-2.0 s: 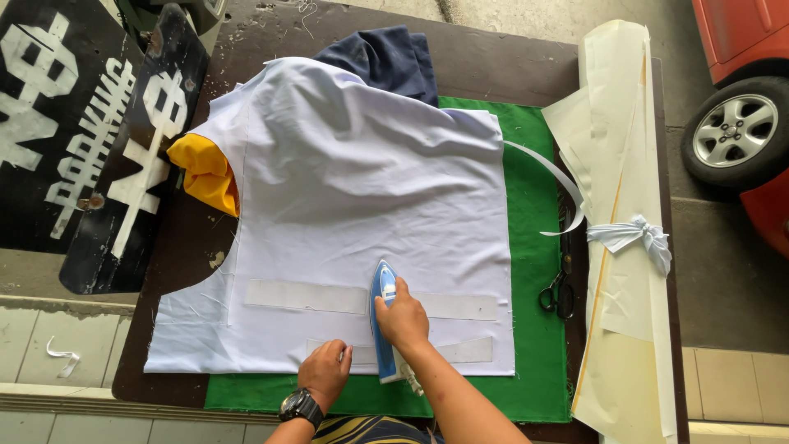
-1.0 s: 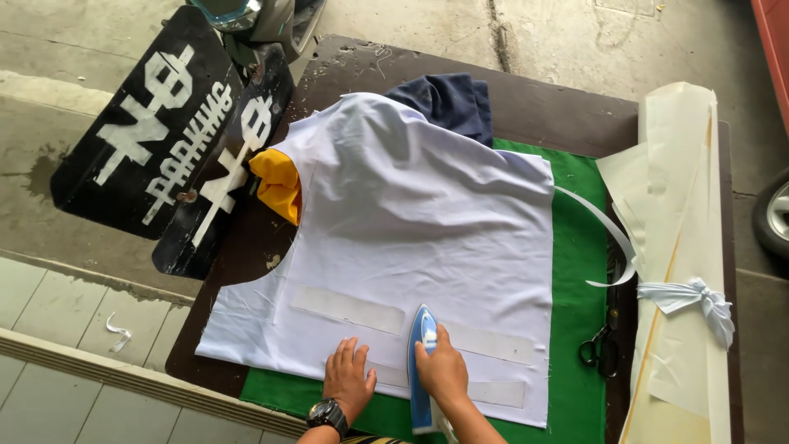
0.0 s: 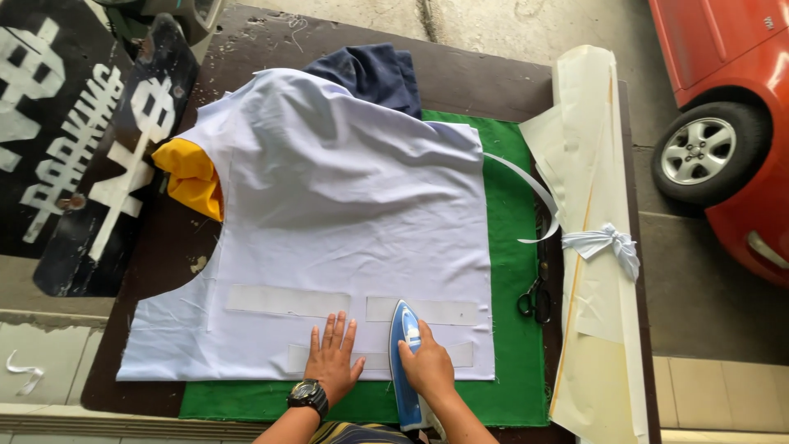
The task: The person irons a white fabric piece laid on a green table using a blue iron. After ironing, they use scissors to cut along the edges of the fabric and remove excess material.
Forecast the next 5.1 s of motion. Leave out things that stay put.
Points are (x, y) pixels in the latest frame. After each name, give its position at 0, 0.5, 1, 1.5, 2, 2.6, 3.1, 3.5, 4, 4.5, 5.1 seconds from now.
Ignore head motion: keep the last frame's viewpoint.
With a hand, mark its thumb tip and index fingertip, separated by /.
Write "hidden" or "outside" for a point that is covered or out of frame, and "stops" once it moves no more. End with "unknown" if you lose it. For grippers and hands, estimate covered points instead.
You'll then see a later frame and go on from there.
blue and white iron: (408, 365) (419, 362) (425, 363) (422, 340) (437, 372) (462, 338) (468, 339) (460, 365) (446, 344) (443, 361) (421, 362)
left hand: (364, 359)/(354, 322) (383, 361)/(374, 319) (384, 361)/(375, 319) (380, 353)/(366, 313) (382, 353)/(369, 311) (386, 353)/(372, 309) (402, 358)/(393, 312) (373, 359)/(355, 316) (336, 359)/(301, 324) (292, 357)/(247, 340) (239, 357)/(187, 360)
right hand: (403, 342)/(421, 323) (415, 338)/(432, 321) (421, 340)/(438, 322) (420, 317)/(437, 301) (433, 354)/(450, 335) (461, 311)/(479, 300) (470, 312)/(488, 302) (458, 338)/(476, 324) (436, 321)/(452, 303) (421, 367)/(423, 337) (393, 382)/(390, 350)

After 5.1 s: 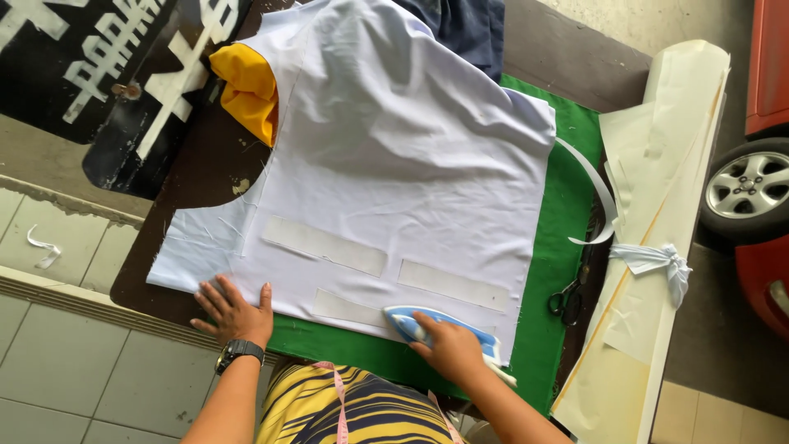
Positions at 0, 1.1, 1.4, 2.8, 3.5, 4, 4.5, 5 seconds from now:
blue and white iron: (444, 334) (371, 319) (343, 310) (348, 310) (473, 347) (506, 368) (515, 377) (501, 360)
left hand: (266, 286)/(215, 277) (275, 305)/(208, 301) (271, 305)/(207, 302) (265, 305)/(206, 303) (379, 350)/(376, 308) (385, 329)/(376, 289) (392, 284)/(386, 250) (387, 284)/(382, 251)
right hand: (413, 346)/(415, 314) (333, 334)/(338, 306) (303, 325)/(312, 298) (307, 327)/(315, 299) (445, 352)/(451, 322) (493, 356)/(503, 332) (508, 353)/(522, 336) (494, 341)/(507, 323)

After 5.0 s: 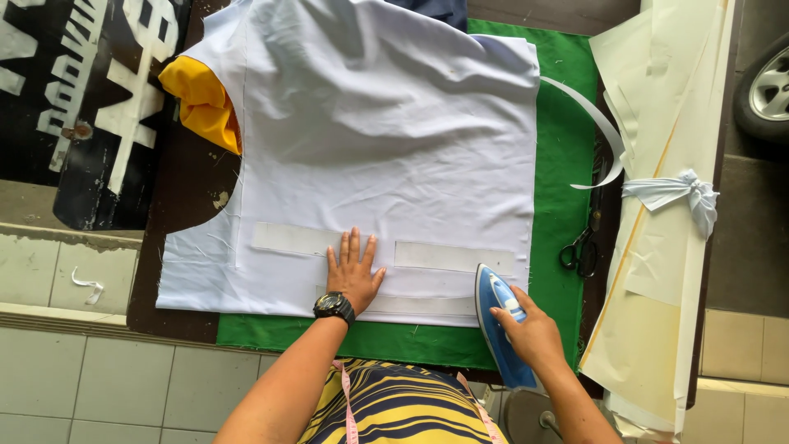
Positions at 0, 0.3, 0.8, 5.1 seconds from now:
blue and white iron: (507, 326) (466, 299) (404, 265) (572, 353)
left hand: (384, 268)/(372, 237) (354, 264)/(332, 236) (302, 249)/(271, 229) unknown
right hand: (495, 309)/(510, 286) (452, 282)/(470, 260) (389, 246)/(409, 227) (577, 350)/(588, 348)

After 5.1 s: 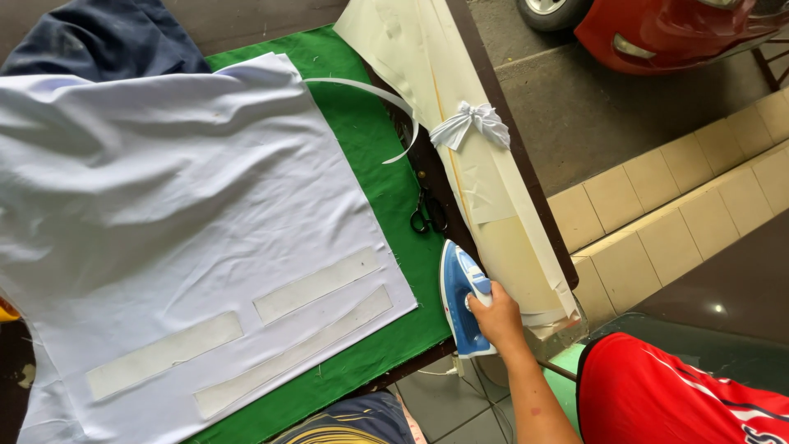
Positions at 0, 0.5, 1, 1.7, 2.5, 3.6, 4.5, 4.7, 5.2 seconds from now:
blue and white iron: (467, 301) (459, 300) (448, 303) stops
black scissors: (425, 206) (425, 206) (424, 180) (416, 220) outside outside outside outside outside
right hand: (468, 297)/(479, 288) (451, 281)/(483, 264) (425, 207)/(430, 192) (408, 223)/(426, 212) outside outside outside outside outside

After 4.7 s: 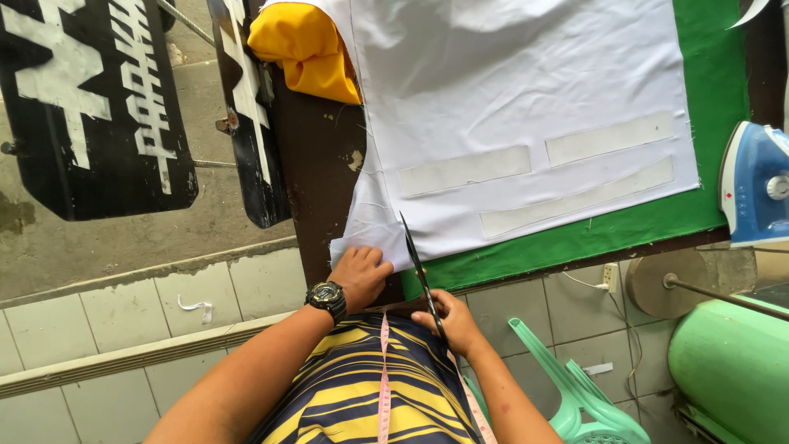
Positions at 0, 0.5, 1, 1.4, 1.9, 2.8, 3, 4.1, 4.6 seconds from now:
black scissors: (422, 276) (417, 260) (414, 252) (413, 255) (410, 232) (479, 291) (569, 301) outside outside
left hand: (384, 276)/(384, 273) (385, 273)/(385, 270) (383, 278)/(385, 272) (384, 277)/(383, 273) (383, 276)/(383, 271) (389, 275)/(381, 269) (398, 270)/(391, 261) (675, 205)/(682, 199) (686, 184)/(688, 184)
right hand: (411, 316)/(418, 297) (406, 299)/(413, 283) (404, 290)/(410, 273) (402, 292)/(410, 278) (395, 265)/(404, 257) (473, 329)/(482, 308) (561, 343)/(573, 333) outside outside

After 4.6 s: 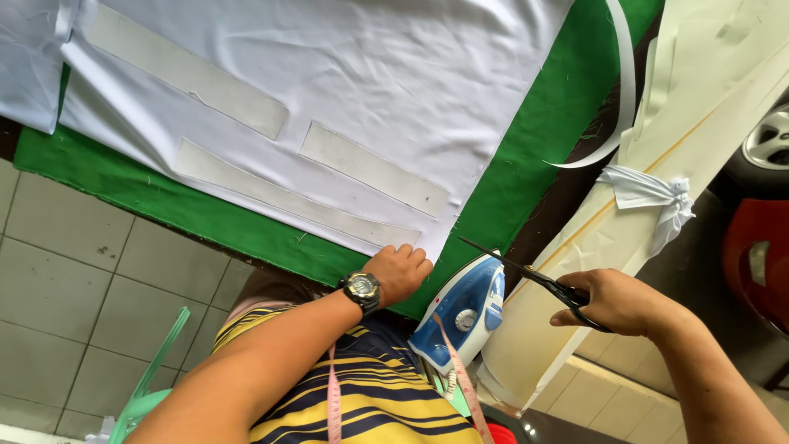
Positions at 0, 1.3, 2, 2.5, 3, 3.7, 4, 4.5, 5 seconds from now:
black scissors: (538, 279) (487, 253) (468, 245) (441, 232) (422, 222) (390, 211) (378, 205) (352, 188) (346, 183)
left hand: (417, 267)/(419, 268) (420, 277)/(419, 278) (422, 277)/(419, 279) (424, 276)/(418, 279) (426, 277)/(420, 278) (425, 278)/(425, 275) (428, 280)/(425, 274) (424, 272)/(418, 278) (422, 270)/(416, 277)
right hand: (555, 322)/(566, 310) (503, 291)/(499, 268) (482, 284)/(476, 259) (459, 270)/(454, 246) (438, 261)/(436, 237) (403, 248)/(402, 225) (393, 242)/(392, 219) (369, 226)/(369, 203) (367, 220)/(368, 199)

